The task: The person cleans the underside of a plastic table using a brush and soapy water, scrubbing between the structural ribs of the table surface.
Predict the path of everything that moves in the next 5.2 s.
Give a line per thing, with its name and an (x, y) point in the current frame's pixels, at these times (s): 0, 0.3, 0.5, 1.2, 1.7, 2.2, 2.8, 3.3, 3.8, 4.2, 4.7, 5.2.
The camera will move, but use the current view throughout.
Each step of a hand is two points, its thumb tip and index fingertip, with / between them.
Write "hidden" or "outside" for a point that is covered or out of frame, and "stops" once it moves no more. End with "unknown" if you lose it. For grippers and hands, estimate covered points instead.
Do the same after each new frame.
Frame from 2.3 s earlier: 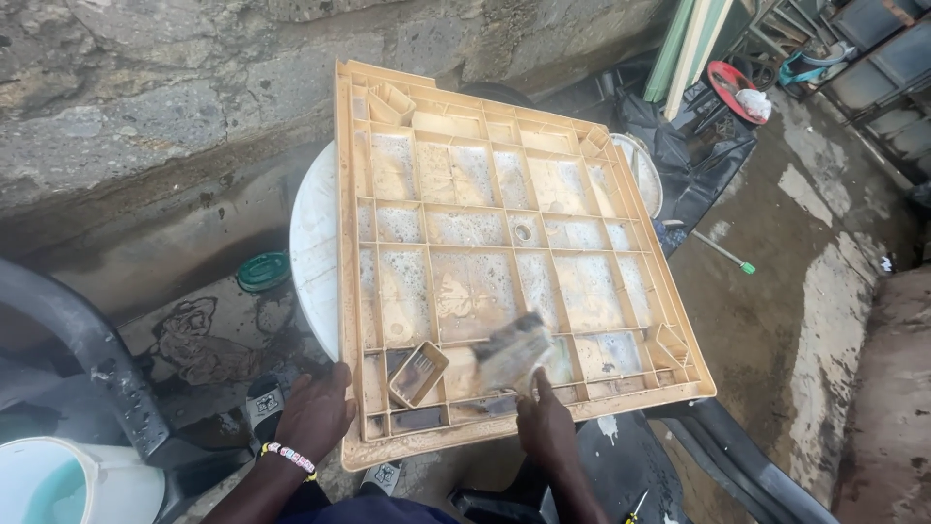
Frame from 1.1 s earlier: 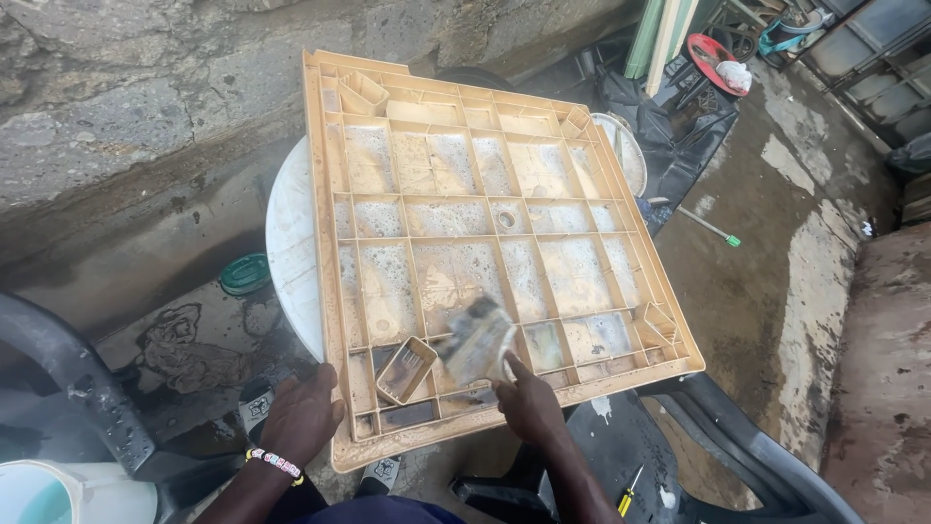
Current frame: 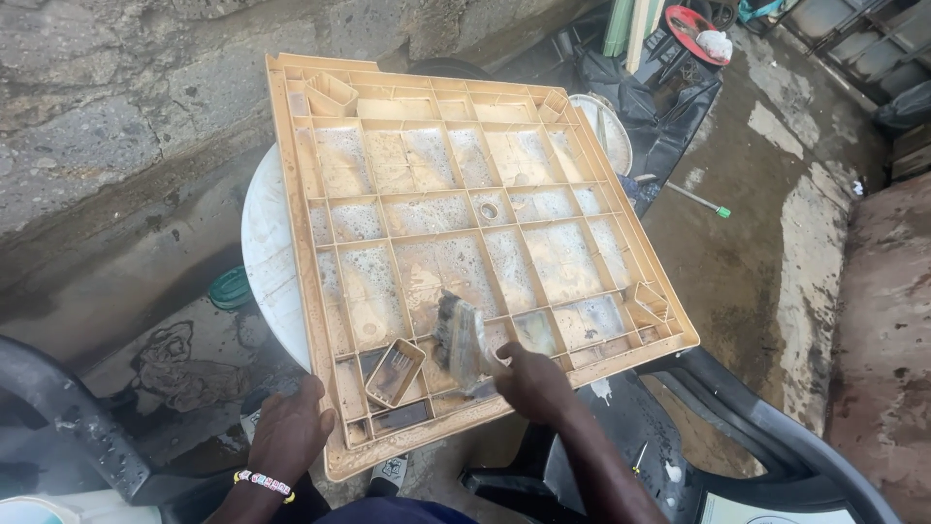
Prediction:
wide scrubbing brush with green-tipped wooden handle: (468, 346) (474, 323) (476, 321) (464, 352) (482, 352) (469, 368) (471, 363) (470, 359) (477, 348) (463, 350) (506, 340) (519, 332)
right hand: (504, 374)/(499, 357) (492, 320)/(499, 303) (483, 320)/(477, 317) (465, 341)/(472, 353) (477, 340)/(479, 350) (466, 344)/(478, 363) (463, 328)/(478, 326) (460, 326)/(480, 336) (475, 323)/(481, 338) (462, 326)/(463, 343) (495, 330)/(511, 312) (501, 331)/(510, 321)

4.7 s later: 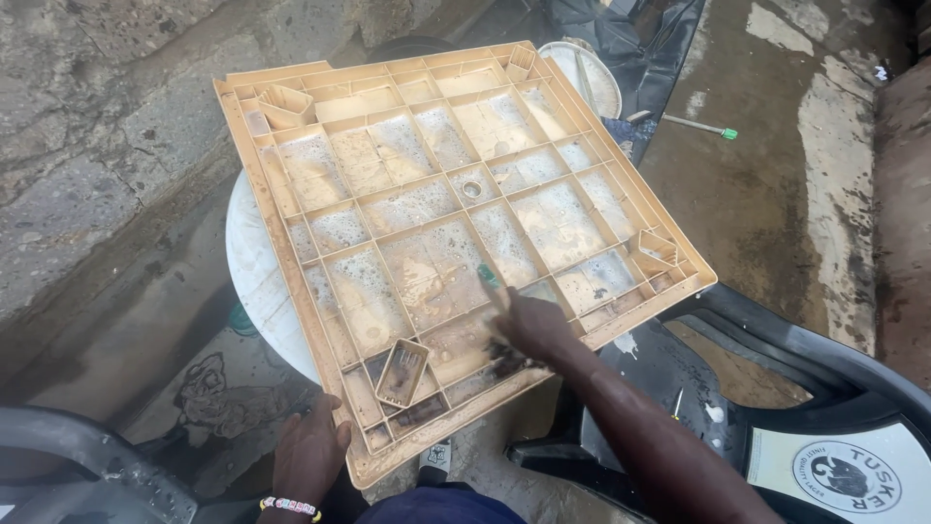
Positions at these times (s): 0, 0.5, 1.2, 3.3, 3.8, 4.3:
wide scrubbing brush with green-tipped wooden handle: (503, 323) (516, 312) (482, 325) (467, 364) (484, 363) (470, 350)
right hand: (489, 315)/(505, 293) (496, 315)/(506, 302) (458, 318)/(467, 321) (461, 367)/(468, 363) (482, 353)/(485, 350) (468, 342)/(470, 343)

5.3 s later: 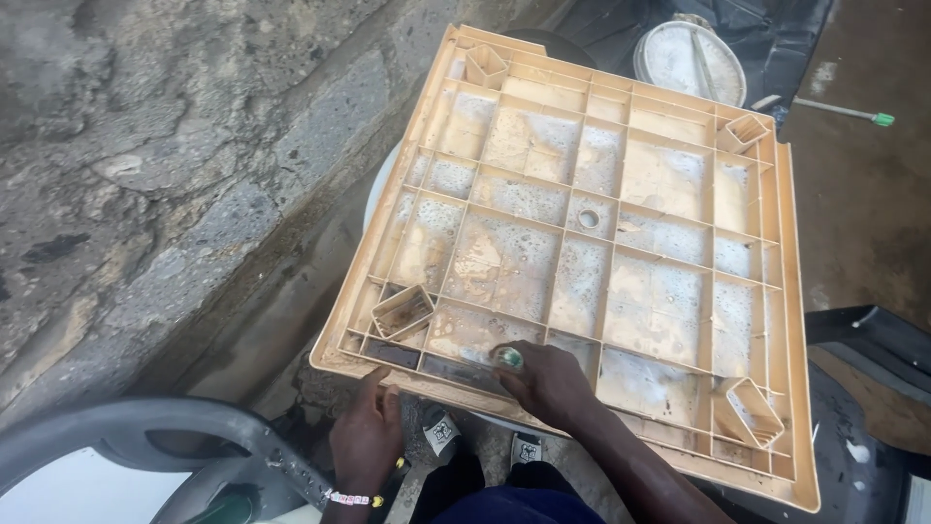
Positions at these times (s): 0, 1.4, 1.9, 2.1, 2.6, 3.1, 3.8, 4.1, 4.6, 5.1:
wide scrubbing brush with green-tipped wooden handle: (498, 362) (330, 347) (316, 413) (392, 418) (398, 410) (376, 398) (464, 403) (629, 475) (632, 483) (551, 442)
left hand: (392, 389)/(388, 368) (391, 429)/(381, 386) (384, 437)/(387, 440) (357, 465)/(371, 453) (365, 458)/(374, 437) (377, 482)/(386, 465) (380, 479)/(384, 458) (372, 482)/(392, 475) (397, 466)/(399, 446) (437, 439)/(439, 393)
right hand: (493, 373)/(494, 356) (327, 351)/(331, 337) (320, 443)/(317, 425) (421, 446)/(397, 440) (423, 442)/(407, 432) (375, 419)/(380, 397) (487, 429)/(477, 413) (655, 511)/(613, 476) (639, 512)/(625, 499) (556, 473)/(549, 461)

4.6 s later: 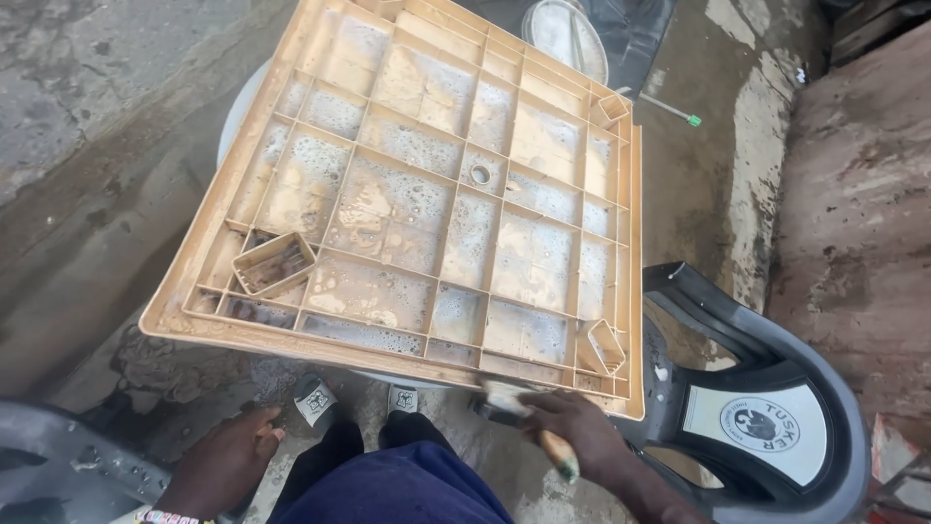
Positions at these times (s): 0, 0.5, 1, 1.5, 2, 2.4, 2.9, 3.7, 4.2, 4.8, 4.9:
wide scrubbing brush with green-tipped wooden handle: (521, 413) (451, 384) (590, 337) (546, 349) (499, 382) (568, 401) (530, 388) (638, 405) (427, 391) (367, 391) (359, 393)
left hand: (277, 431)/(277, 411) (327, 396)/(328, 348) (322, 412)/(312, 367) (330, 409)/(321, 375) (329, 405)/(316, 372) (332, 405)/(316, 389) (317, 402)/(306, 401) (323, 411)/(309, 408) (348, 419)/(342, 412) (360, 475)/(315, 408) (342, 480)/(300, 414)
right hand: (527, 437)/(514, 428) (456, 412)/(449, 402) (583, 352)/(581, 340) (552, 359)/(548, 354) (511, 390)/(498, 387) (573, 422)/(566, 413) (545, 393)/(532, 386) (629, 412)/(636, 416) (425, 419)/(406, 395) (342, 441)/(326, 430) (332, 444)/(324, 441)

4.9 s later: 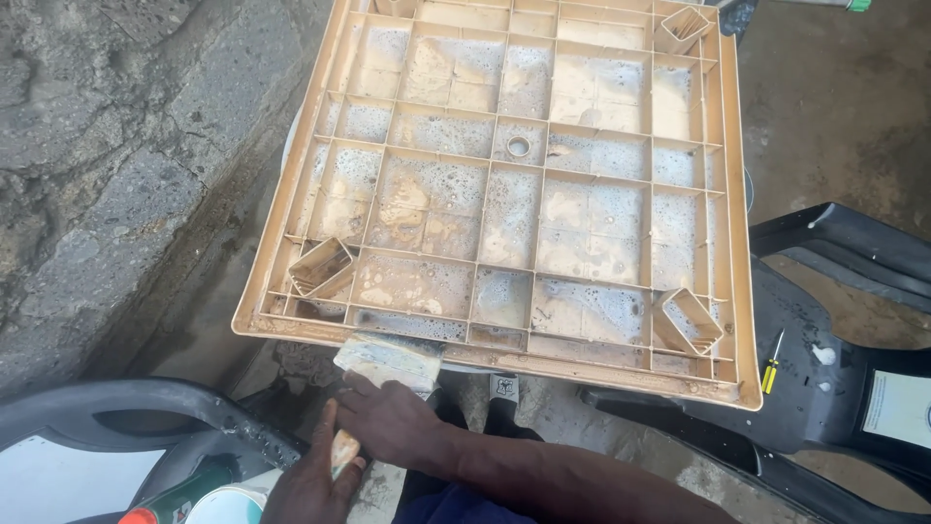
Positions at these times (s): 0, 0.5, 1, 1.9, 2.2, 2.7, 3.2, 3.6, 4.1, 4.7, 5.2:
wide scrubbing brush with green-tipped wooden handle: (380, 378) (421, 391) (432, 378) (384, 333) (369, 324) (684, 369) (552, 347) (663, 358) (635, 362) (484, 354) (320, 326)
tan square ribbed plastic tabletop: (509, 170) (509, 170) (509, 170) (507, 182) (512, 171) (502, 174) (490, 167) (492, 163) (498, 168) (488, 173) (510, 170)
left hand: (360, 458)/(327, 397) (393, 461)/(369, 407) (458, 421)/(431, 375) (270, 319)/(266, 309) (317, 356)/(310, 338) (322, 366)/(312, 342) (325, 339)/(316, 339) (325, 349)/(325, 335) (335, 338)/(318, 333) (320, 356)/(313, 341) (289, 377)/(292, 341)
right hand: (355, 425)/(348, 422) (386, 440)/(379, 426) (439, 420)/(447, 416) (367, 321)/(373, 300) (347, 246)/(354, 279) (671, 302)/(676, 330) (563, 297)/(571, 330) (678, 315)/(675, 326) (556, 342)/(580, 371) (466, 341)/(489, 359) (321, 348)/(342, 333)

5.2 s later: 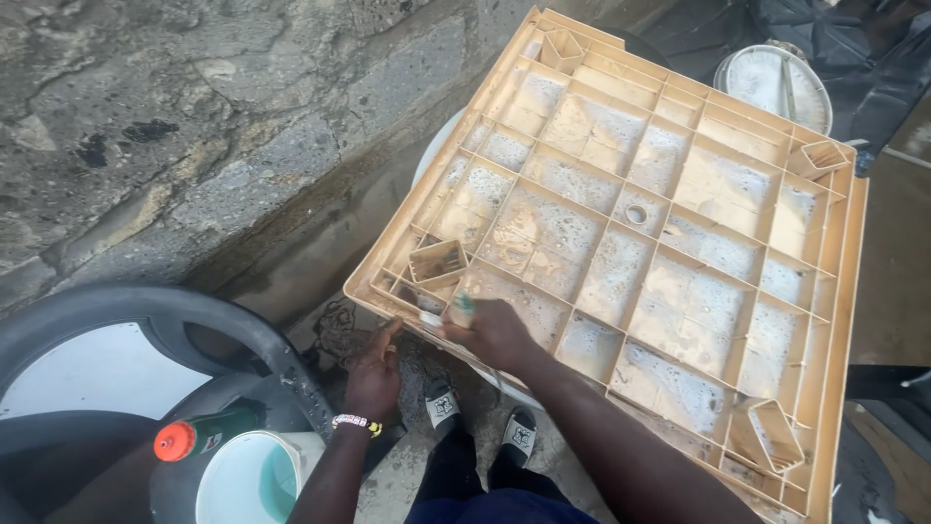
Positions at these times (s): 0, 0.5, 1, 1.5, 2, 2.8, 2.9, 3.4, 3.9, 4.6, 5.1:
wide scrubbing brush with green-tipped wooden handle: (444, 316) (491, 344) (601, 398) (747, 455) (716, 418) (710, 413) (699, 404) (709, 411) (685, 394) (708, 406) (717, 393)
tan square ribbed plastic tabletop: (623, 236) (611, 233) (630, 230) (630, 235) (643, 241) (638, 240) stops
left hand: (389, 351)/(400, 320) (383, 343)/(389, 314) (459, 373)/(469, 352) (483, 385)/(488, 366) (508, 390)/(509, 385) stops
right hand: (441, 336)/(457, 329) (502, 360)/(503, 360) (607, 417)/(610, 411) (758, 464)/(755, 456) (711, 428)/(681, 420) (703, 423)/(685, 424) (692, 418)/(674, 429) (698, 422)/(674, 407) (689, 409)/(665, 420) (726, 450)/(688, 432) (725, 396)/(711, 408)

